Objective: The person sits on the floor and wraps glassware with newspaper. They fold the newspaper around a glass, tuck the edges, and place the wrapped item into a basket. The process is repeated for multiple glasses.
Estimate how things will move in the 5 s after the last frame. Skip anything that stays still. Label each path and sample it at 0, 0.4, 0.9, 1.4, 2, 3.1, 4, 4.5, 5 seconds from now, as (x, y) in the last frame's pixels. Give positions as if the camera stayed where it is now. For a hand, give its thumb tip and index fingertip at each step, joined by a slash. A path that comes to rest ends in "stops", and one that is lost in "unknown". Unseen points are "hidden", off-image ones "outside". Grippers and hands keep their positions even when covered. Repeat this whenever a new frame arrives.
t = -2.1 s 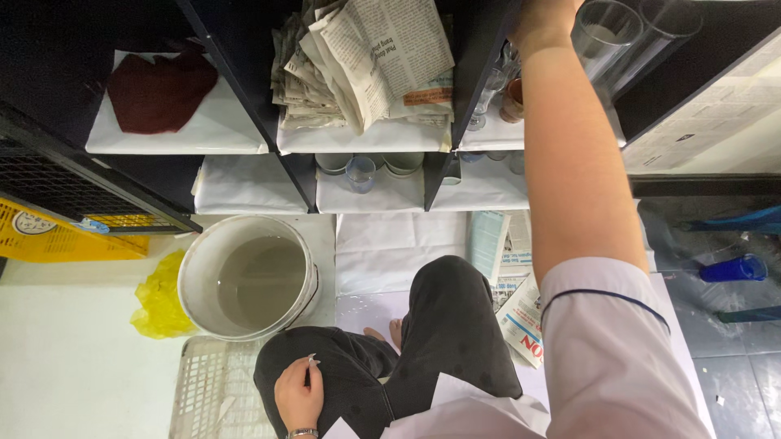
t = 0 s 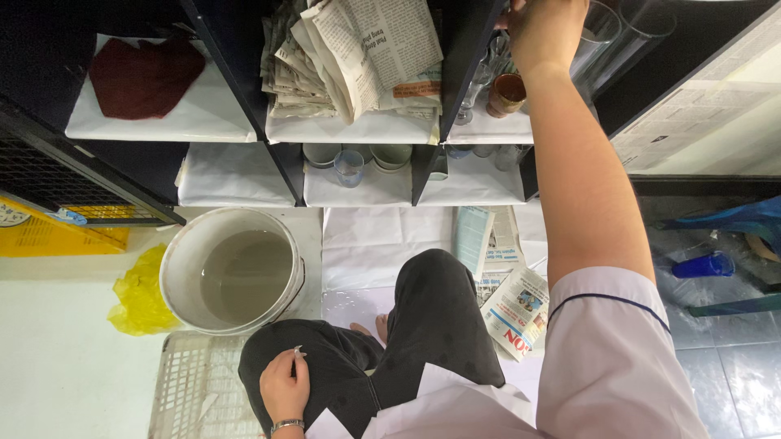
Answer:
clear drinking glass: hidden hidden (522, 33) (528, 31) (553, 71) (294, 369) (271, 370) (262, 372) (243, 364)
newspaper sheet with blue headline: (381, 44) (381, 44) (381, 44) (381, 44) (381, 44) hidden (366, 5) (376, 138) (458, 240)
left hand: (298, 354)/(298, 354) (297, 355)/(297, 356) (298, 356)/(298, 356) (298, 357)/(298, 358) (294, 356)/(293, 356) (319, 398)/(267, 364) (267, 385)/(279, 342) (254, 384)/(265, 342) (251, 384)/(250, 337)
right hand: (507, 14)/(517, 12) (509, 28)/(513, 16) (517, 27)/(522, 16) (523, 37)/(533, 35) (534, 119)/(543, 131) (319, 368)/(311, 351) (338, 76)/(365, 52) (451, 188)/(458, 184) (534, 219)/(533, 225)

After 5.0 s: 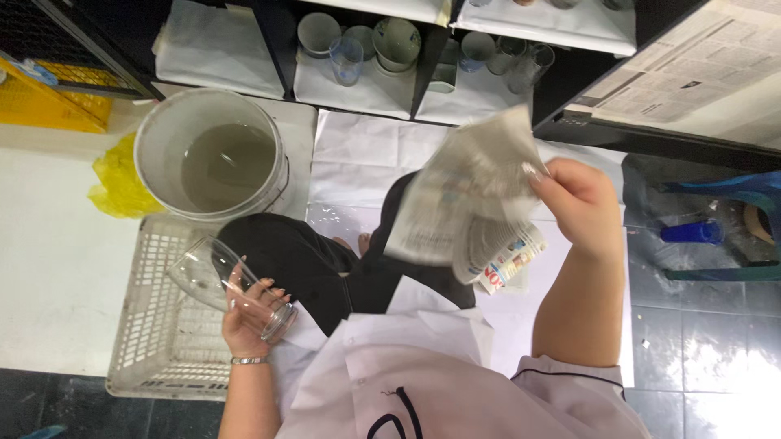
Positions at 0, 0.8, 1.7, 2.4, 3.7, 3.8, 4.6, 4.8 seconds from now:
clear drinking glass: (229, 287) (393, 201) (440, 292) (430, 285) (415, 286) (415, 281) (414, 288) (415, 290)
newspaper sheet with blue headline: (464, 195) (415, 210) (403, 217) (405, 217) (401, 227) (399, 222) (408, 224) (415, 230)
left hand: (236, 306)/(239, 262) (371, 237)/(356, 185) (423, 314)/(433, 260) (415, 341)/(432, 270) (404, 316)/(410, 268) (396, 319)/(402, 266) (405, 309)/(398, 274) (404, 309)/(401, 280)
right hand: (548, 183)/(546, 190) (454, 291)/(447, 296) (459, 311)/(452, 325) (461, 328)/(446, 309) (434, 307)/(422, 264) (433, 302)/(422, 257) (429, 320)/(422, 266) (427, 325)/(426, 276)

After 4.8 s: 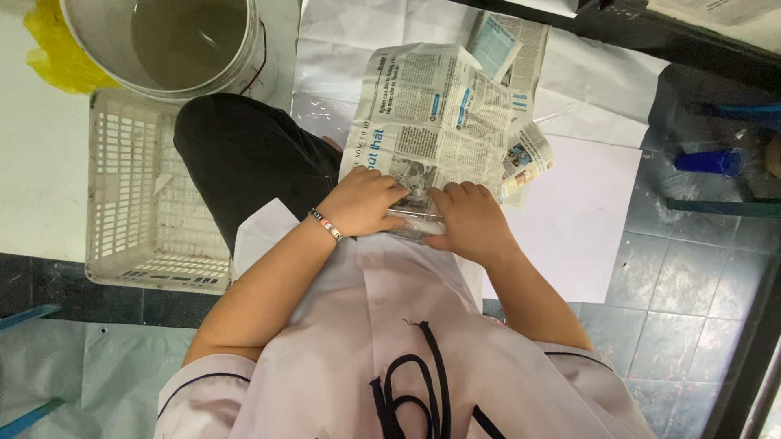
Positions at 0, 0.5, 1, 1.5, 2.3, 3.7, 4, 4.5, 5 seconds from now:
newspaper sheet with blue headline: (425, 137) (424, 139) (425, 143) (424, 141) (427, 139) (442, 163) (441, 166) (442, 165) (446, 176)
left hand: (402, 227)/(402, 195) (361, 158)/(341, 168) (358, 163)/(339, 174) (355, 159)/(348, 159) (404, 246)/(414, 201) (372, 167)/(359, 160) (376, 165)/(372, 165) (366, 151)/(356, 149) (413, 249)/(416, 209)
right hand: (427, 246)/(432, 193) (425, 250)/(430, 193) (419, 245)/(425, 186) (426, 241)/(424, 188) (433, 207)/(424, 184) (432, 251)/(437, 198) (429, 251)/(437, 199) (435, 248)/(441, 197) (441, 254)/(443, 203)

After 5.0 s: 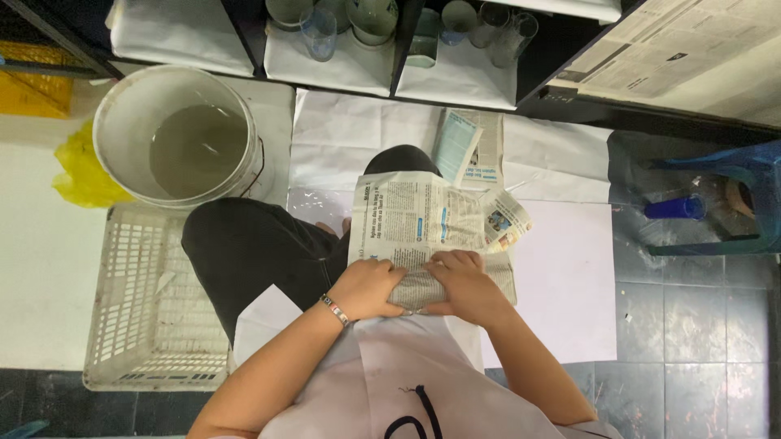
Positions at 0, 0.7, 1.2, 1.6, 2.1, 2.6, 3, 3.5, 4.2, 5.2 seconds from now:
newspaper sheet with blue headline: (425, 241) (425, 233) (425, 243) (434, 255) (431, 256) (424, 245) (414, 247) (407, 241) stops
left hand: (403, 311)/(402, 274) (405, 304)/(400, 263) (401, 300)/(389, 268) (383, 217)/(357, 206) (359, 222)/(353, 224) (343, 224)/(336, 231) (341, 221)/(336, 226) (385, 249)/(379, 231) (395, 289)/(393, 272) (394, 273)/(384, 268)
right hand: (429, 314)/(425, 265) (422, 299)/(415, 258) (413, 302)/(412, 257) (415, 311)/(417, 269) (418, 312)/(410, 268) (433, 312)/(428, 255) (439, 318)/(425, 266) (434, 320)/(419, 268) (418, 298)/(408, 272) (427, 271)/(429, 271)

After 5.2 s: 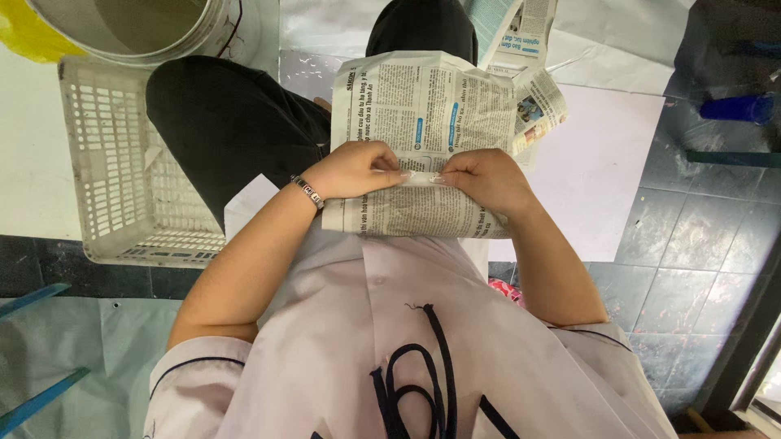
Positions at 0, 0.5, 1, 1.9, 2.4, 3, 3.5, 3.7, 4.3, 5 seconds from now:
newspaper sheet with blue headline: (421, 149) (422, 147) (428, 147) (432, 136) (436, 160) (447, 155) (435, 161) (448, 162) (434, 158) (406, 70)
left hand: (403, 181)/(391, 173) (398, 181)/(386, 176) (418, 214)/(396, 193) (403, 219)/(402, 169) (399, 222)/(400, 181) (398, 205)/(399, 166) (403, 170)/(414, 138) (403, 197)/(400, 154) (407, 191)/(406, 133) (408, 171)/(373, 117)
right hand: (441, 180)/(444, 180) (441, 181)/(446, 181) (440, 179)/(443, 171) (431, 215)/(425, 165) (417, 222)/(421, 163) (425, 217)/(421, 154) (428, 193)/(426, 142) (425, 203)/(422, 143) (432, 194)/(429, 144) (539, 72)/outside

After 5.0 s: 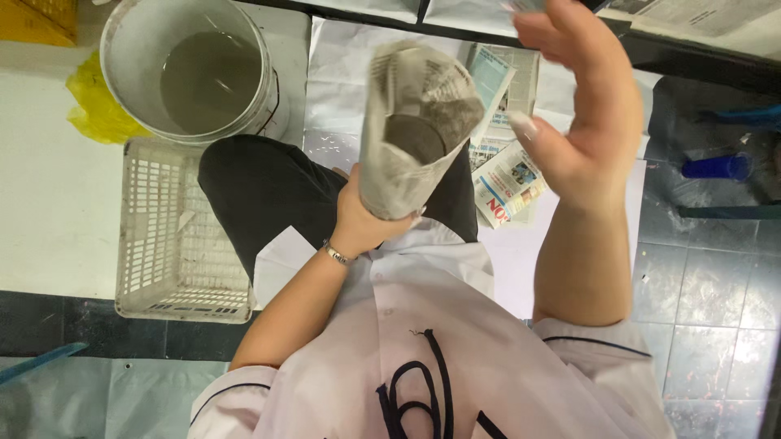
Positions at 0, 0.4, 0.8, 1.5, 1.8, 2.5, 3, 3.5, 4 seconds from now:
newspaper sheet with blue headline: (412, 134) (421, 249) (425, 267) (434, 228) (414, 217) (408, 196) (406, 184) (392, 163) (375, 166)
left hand: (414, 214)/(385, 170) (418, 276)/(413, 224) (424, 284)/(407, 218) (428, 293)/(438, 220) (420, 277)/(425, 211) (419, 247)/(389, 182) (411, 217)/(373, 168) (402, 201)/(366, 157) (399, 186)/(383, 156)
right hand: (509, 131)/(548, 30) (443, 296)/(463, 272) (440, 316)/(456, 286) (467, 204)/(432, 178) (475, 252)/(470, 207) (429, 251)/(438, 215) (403, 214)/(414, 205) (389, 164)/(417, 152) (415, 143)/(422, 119)

